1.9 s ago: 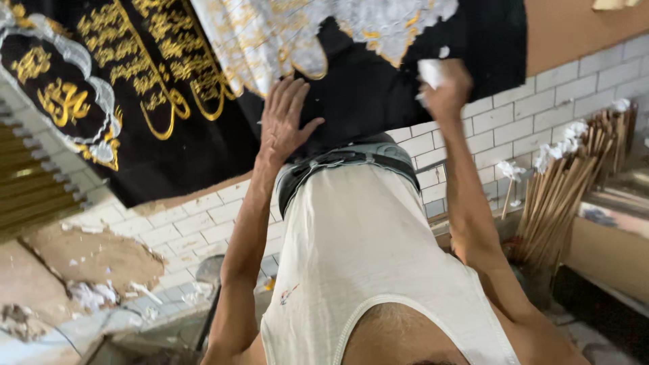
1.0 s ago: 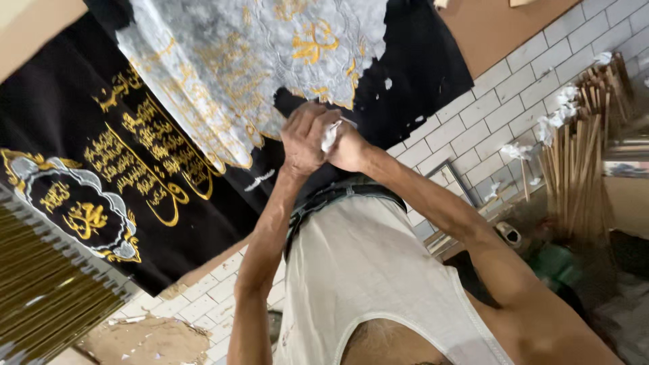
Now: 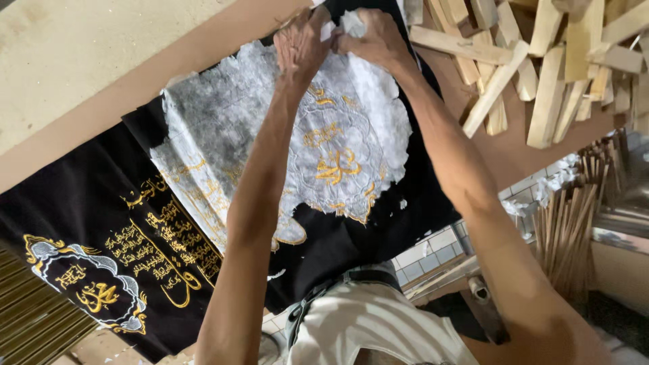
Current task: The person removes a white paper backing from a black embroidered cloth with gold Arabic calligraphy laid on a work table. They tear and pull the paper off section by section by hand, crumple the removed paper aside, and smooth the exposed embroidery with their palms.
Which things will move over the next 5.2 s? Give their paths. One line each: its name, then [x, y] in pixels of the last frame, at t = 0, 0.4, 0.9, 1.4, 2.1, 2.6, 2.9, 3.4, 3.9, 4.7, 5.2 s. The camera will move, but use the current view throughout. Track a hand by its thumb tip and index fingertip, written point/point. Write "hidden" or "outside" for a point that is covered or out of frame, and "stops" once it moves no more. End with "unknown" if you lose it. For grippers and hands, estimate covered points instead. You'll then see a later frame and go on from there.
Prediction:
crumpled white paper wad: [327, 31] [329, 28] [355, 110] [373, 194] [189, 136] [193, 128] [194, 129] hidden hidden [233, 117] [249, 139]
torn white paper piece: hidden hidden hidden hidden [201, 112] [179, 84] [276, 46] [333, 33] [360, 24] [615, 34] hidden
left hand: [337, 25]/[327, 9] [343, 20]/[329, 3] [366, 107]/[360, 88] [378, 207]/[374, 190] [226, 135]/[143, 102] [232, 136]/[146, 102] [228, 136]/[145, 102] [283, 116]/[224, 67] [280, 117]/[221, 68] [264, 118]/[224, 80] [267, 128]/[256, 115]
right hand: [338, 41]/[354, 27] [347, 169]/[350, 150] [382, 174]/[383, 167] [371, 179]/[368, 170] [190, 107]/[151, 117] [182, 118]/[200, 109] [271, 76]/[285, 66] [270, 71]/[267, 70] [358, 47]/[361, 42] [639, 14]/[635, 16] unknown

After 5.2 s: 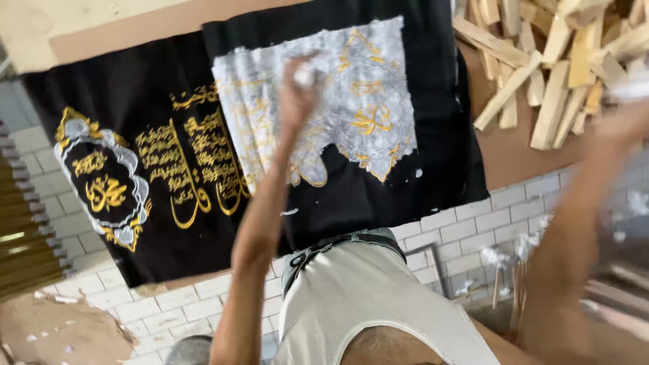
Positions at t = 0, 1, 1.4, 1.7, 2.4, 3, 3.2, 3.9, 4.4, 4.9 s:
crumpled white paper wad: [304, 75] [229, 81] [236, 85] [249, 78] [256, 86] [258, 90] [265, 91] [284, 96] [332, 91] [353, 45]
left hand: [322, 71]/[319, 53] [250, 107]/[228, 44] [252, 117]/[233, 52] [263, 110]/[241, 50] [272, 118]/[250, 53] [270, 118]/[248, 50] [288, 111]/[265, 59] [297, 126]/[279, 68] [338, 94]/[335, 75] [353, 52]/[356, 6]

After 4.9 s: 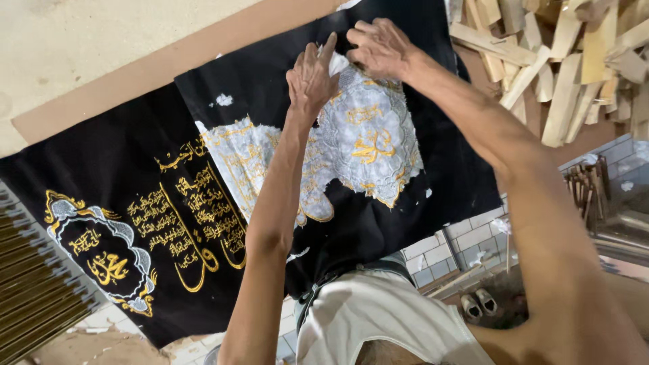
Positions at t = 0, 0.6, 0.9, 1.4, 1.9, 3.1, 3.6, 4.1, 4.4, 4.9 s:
crumpled white paper wad: [338, 64] [339, 64] [342, 65] [342, 64] [332, 64] [416, 219] [451, 256] hidden hidden hidden
left hand: [339, 71]/[336, 23] [353, 71]/[334, 26] [360, 73]/[335, 28] [360, 73]/[335, 27] [345, 70]/[331, 35] [409, 230]/[404, 198] [335, 201]/[321, 172] [373, 209]/[366, 176] [404, 193]/[400, 148] [408, 196]/[400, 146]
right hand: [352, 63]/[351, 59] [400, 69]/[406, 53] [372, 48]/[379, 37] [395, 29]/[399, 37] [440, 59]/[438, 54] [434, 190]/[428, 200] [453, 239]/[451, 239] unknown

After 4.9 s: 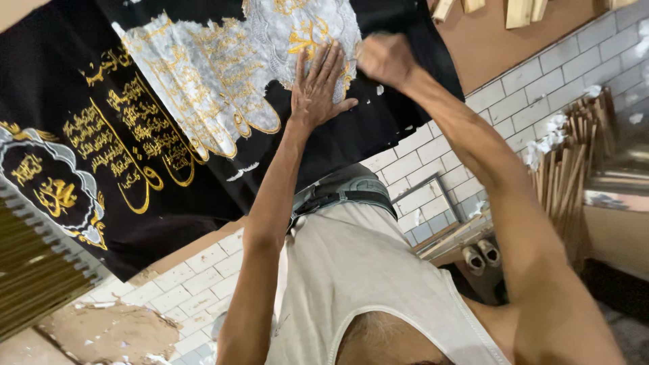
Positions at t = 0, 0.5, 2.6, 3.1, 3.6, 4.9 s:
black cloth with gold embroidery: [279, 76] [279, 76] hidden [52, 177] stops
right hand: [361, 46]/[364, 44] [401, 61]/[404, 58] [295, 100]/[288, 81] [114, 16]/outside [143, 48]/[171, 29] outside

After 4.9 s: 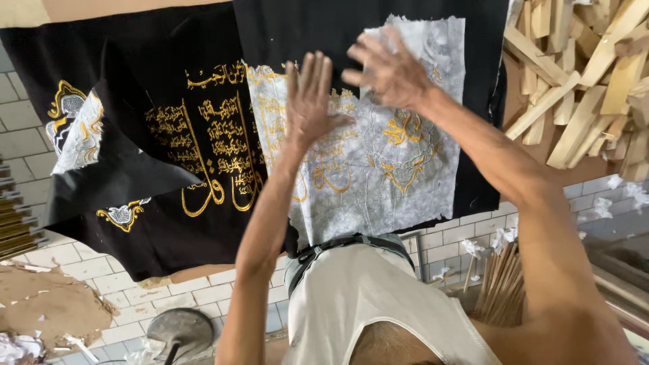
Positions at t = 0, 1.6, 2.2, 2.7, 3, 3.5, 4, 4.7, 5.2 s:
left hand: [353, 123]/[322, 57] [394, 96]/[373, 11] [386, 73]/[395, 63] [335, 38]/[328, 24] [389, 50]/[393, 12] [391, 46]/[391, 10] [391, 54]/[389, 14] [420, 66]/[410, 19] [433, 37]/[454, 9]
right hand: [373, 78]/[360, 74] [402, 11]/[405, 16] [461, 27]/[464, 23] [443, 17]/outside [403, 39]/[395, 30] [429, 53]/[414, 35] [442, 74]/[444, 71] [439, 44]/[451, 59] [433, 38]/[458, 13]

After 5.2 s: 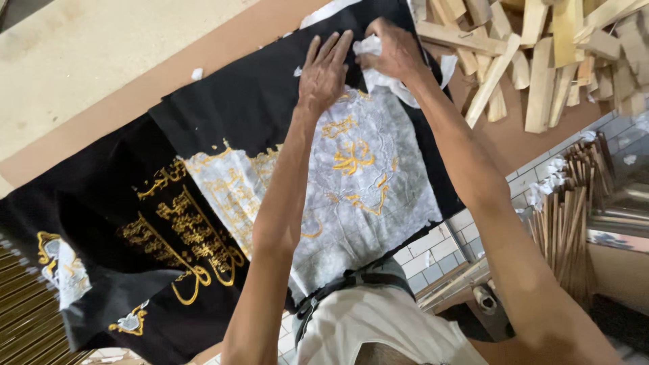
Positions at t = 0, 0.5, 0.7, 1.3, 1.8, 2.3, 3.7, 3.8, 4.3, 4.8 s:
torn white paper strip: [373, 59] [378, 115] [404, 156] [414, 209] [405, 207] [504, 312] hidden hidden hidden hidden
white paper backing sheet: [324, 188] [324, 188] [324, 188] [324, 188] [324, 188] [324, 188] [335, 226] [333, 230] [326, 231] [339, 196]
left hand: [347, 59]/[355, 27] [345, 50]/[359, 24] [346, 53]/[357, 28] [375, 110]/[361, 78] [399, 172]/[398, 138] [394, 171]/[391, 144] [292, 279]/[272, 261] [291, 276]/[271, 258] [291, 270]/[261, 250] [292, 265]/[264, 247]
right hand: [349, 57]/[364, 26] [370, 120]/[371, 120] [389, 166]/[388, 145] [398, 213]/[403, 208] [398, 203]/[402, 200] [507, 272]/[497, 263] [316, 268]/[312, 257] [316, 277]/[311, 263] [306, 265]/[304, 259] [362, 184]/[367, 177]

